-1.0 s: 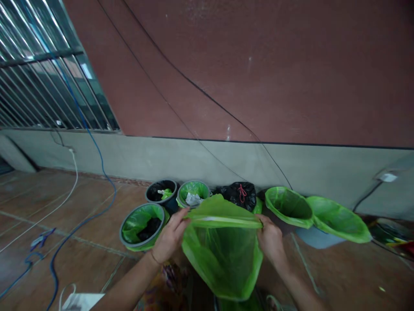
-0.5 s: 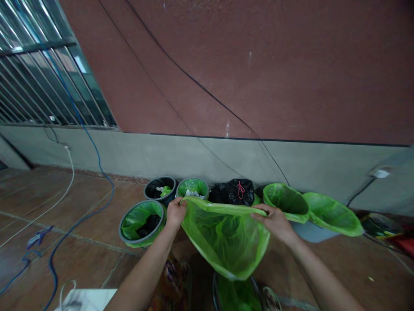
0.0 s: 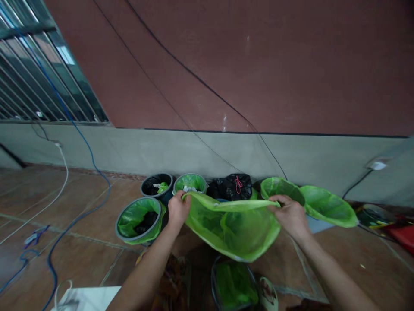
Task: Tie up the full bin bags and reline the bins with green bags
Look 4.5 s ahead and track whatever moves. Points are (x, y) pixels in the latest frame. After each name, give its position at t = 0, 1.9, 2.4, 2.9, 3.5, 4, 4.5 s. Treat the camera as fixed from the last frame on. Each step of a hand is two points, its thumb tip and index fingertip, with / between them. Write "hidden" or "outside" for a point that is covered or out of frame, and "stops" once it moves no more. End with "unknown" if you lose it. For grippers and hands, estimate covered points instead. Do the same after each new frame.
green bin bag: (233, 226) hidden (226, 240) (227, 229) (226, 226) (224, 233) (224, 228)

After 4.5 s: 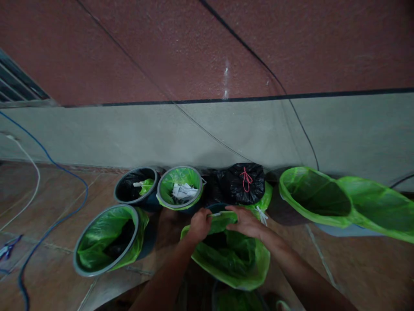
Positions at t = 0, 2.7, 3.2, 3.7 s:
green bin bag: (228, 251) hidden hidden (226, 240)

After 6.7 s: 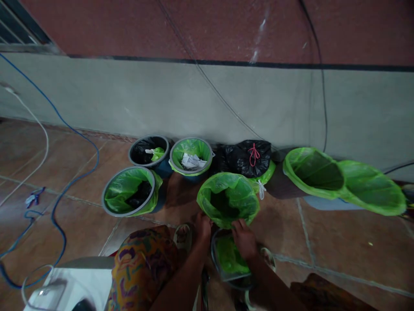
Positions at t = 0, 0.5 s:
right hand: (236, 228)/(232, 226) (238, 238)/(231, 225)

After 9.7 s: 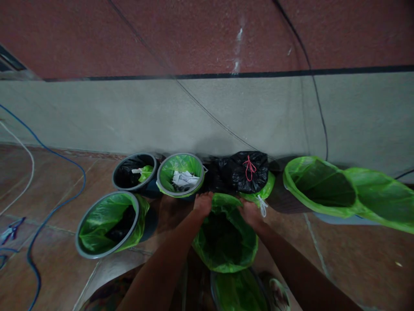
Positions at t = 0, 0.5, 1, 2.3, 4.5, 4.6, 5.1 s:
left hand: (209, 202)/(213, 197) (197, 238)/(189, 232) (200, 220)/(190, 213) (214, 206)/(214, 206) (194, 228)/(194, 224) (196, 225)/(196, 223) (188, 232)/(187, 227)
right hand: (240, 207)/(239, 203) (250, 225)/(252, 215) unknown

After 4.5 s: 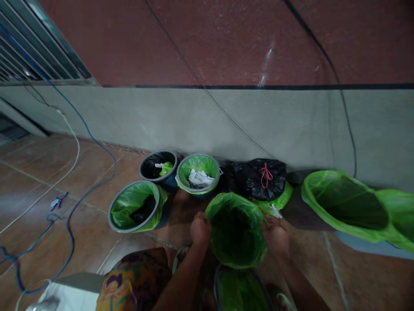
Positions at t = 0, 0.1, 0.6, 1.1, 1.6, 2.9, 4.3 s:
left hand: (206, 223)/(206, 220) (209, 220)/(208, 219) (200, 225)/(200, 222) (208, 228)/(207, 225) (205, 231)/(196, 225) (231, 261)/(233, 250) (218, 225)/(213, 210)
right hand: (264, 222)/(265, 217) (248, 230)/(248, 224) (218, 254)/(216, 251) unknown

